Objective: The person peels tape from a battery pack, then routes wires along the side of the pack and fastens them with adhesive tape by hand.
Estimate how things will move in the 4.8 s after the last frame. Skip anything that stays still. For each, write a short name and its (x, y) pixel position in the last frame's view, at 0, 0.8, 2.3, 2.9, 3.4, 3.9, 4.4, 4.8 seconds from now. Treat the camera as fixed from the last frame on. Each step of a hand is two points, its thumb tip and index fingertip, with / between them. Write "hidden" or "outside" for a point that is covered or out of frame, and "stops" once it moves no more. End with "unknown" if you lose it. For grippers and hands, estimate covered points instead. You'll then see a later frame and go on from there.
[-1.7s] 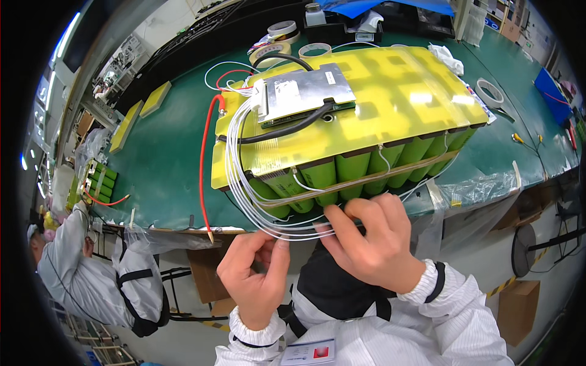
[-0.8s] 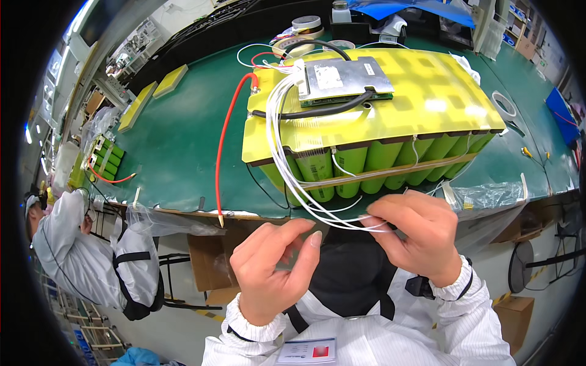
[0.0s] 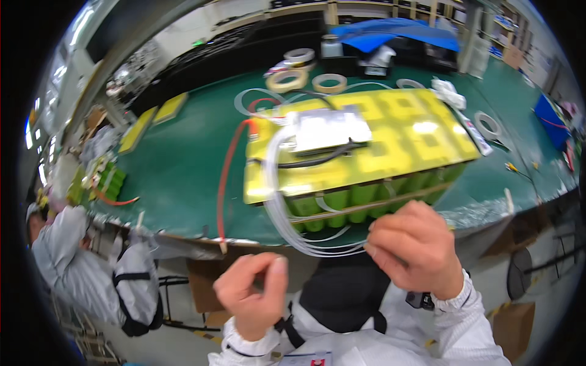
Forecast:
bundle of white wires: (291, 238) (288, 241) (393, 210) (385, 194) (356, 194) (281, 215) (254, 232) (253, 234)
left hand: (274, 262)/(273, 260) (412, 249)/(416, 216) (390, 226)/(400, 218) (367, 223)/(374, 214) (361, 226)/(363, 220) (297, 252)/(298, 242) (292, 245)/(284, 238) (290, 240)/(283, 233)
right hand: (377, 244)/(382, 237) (435, 210)/(437, 202) (454, 190)/(451, 179) (451, 186)/(453, 184) (443, 196)/(449, 187) (440, 197)/(449, 188) (451, 196)/(462, 186) (454, 194)/(468, 186)

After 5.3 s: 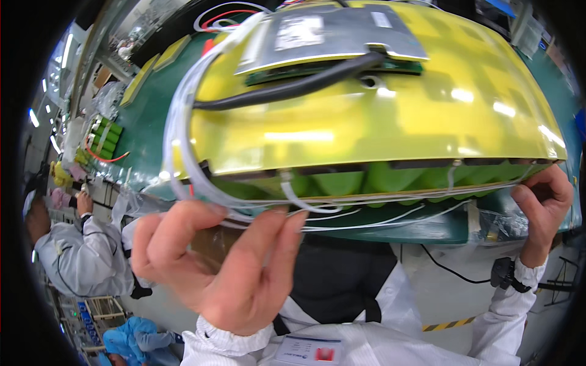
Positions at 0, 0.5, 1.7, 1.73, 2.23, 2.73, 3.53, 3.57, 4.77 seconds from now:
bundle of white wires: (224, 203) (256, 200) (217, 197) (212, 196) (204, 193) (207, 195) (230, 201) (228, 202) (204, 191)
left hand: (273, 225)/(260, 216) (277, 228)/(267, 214) (260, 215)/(243, 209) (257, 215)/(239, 209) (252, 207)/(228, 204) (246, 207)/(226, 204) (232, 197)/(213, 203) (232, 197)/(213, 203) (237, 196)/(220, 204)
right hand: (514, 190)/(526, 187) (517, 188)/(529, 186) (505, 187)/(522, 188) (504, 187)/(521, 187) (508, 187)/(524, 181) (510, 188)/(526, 182) (484, 183)/(528, 150) (479, 184)/(526, 147) (426, 195)/(464, 219)

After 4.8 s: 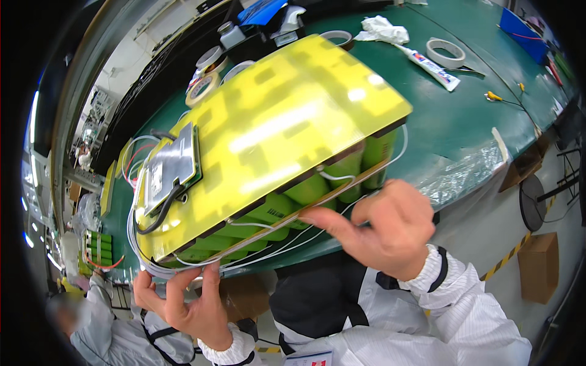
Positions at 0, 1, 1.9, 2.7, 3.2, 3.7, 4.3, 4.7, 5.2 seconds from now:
bundle of white wires: (167, 271) (177, 273) (182, 277) (171, 272) (170, 270) (168, 268) stops
left hand: (200, 266)/(190, 275) (208, 254)/(145, 255) (267, 282)/(258, 279) (258, 255)/(252, 257) (257, 253)/(252, 254) (255, 249)/(248, 250) (249, 251)/(243, 249) stops
right hand: (312, 216)/(359, 219) (288, 227)/(338, 233) (361, 198)/(369, 193) (364, 203)/(369, 198) (358, 193)/(367, 191) (359, 192)/(368, 189) stops

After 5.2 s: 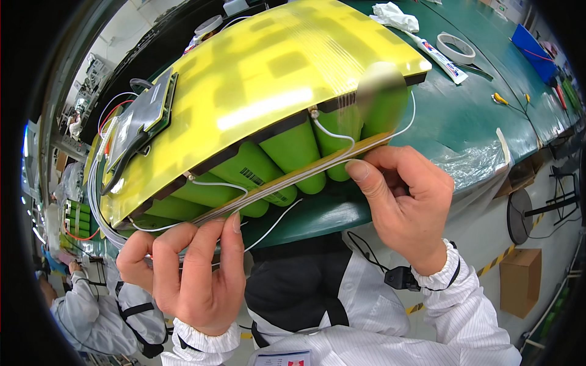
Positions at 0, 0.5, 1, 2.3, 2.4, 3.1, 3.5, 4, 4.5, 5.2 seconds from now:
bundle of white wires: (124, 238) (121, 237) (121, 238) (123, 235) (123, 235) (116, 233) (138, 241) (158, 239) (178, 231) (189, 225)
left hand: (221, 224)/(213, 224) (220, 220)/(211, 220) (226, 224)/(218, 222) (227, 214)/(212, 219) (228, 214)/(212, 220) (231, 218)/(213, 228) (233, 232)/(214, 249) (173, 270)/(148, 279) (182, 271)/(145, 265) (200, 259)/(163, 247)
right hand: (349, 168)/(364, 165) (351, 167)/(365, 163) (349, 164)/(365, 162) (366, 173)/(373, 169) (364, 172)/(371, 167) (350, 166)/(369, 163) (347, 167)/(378, 171) (275, 200)/(296, 203) (259, 209)/(266, 215) (249, 233)/(218, 224)

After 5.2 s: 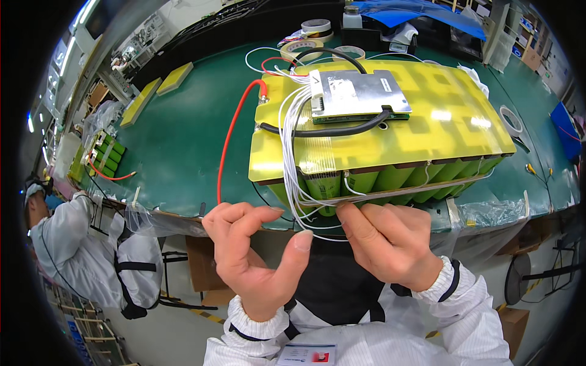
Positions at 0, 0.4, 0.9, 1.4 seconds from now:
left hand: (308, 235)/(275, 213) (323, 217)/(275, 202) (290, 223)/(257, 209) (302, 216)/(293, 206)
right hand: (355, 221)/(347, 205) (360, 230)/(343, 204) (362, 236)/(339, 208) (340, 214)/(337, 205)

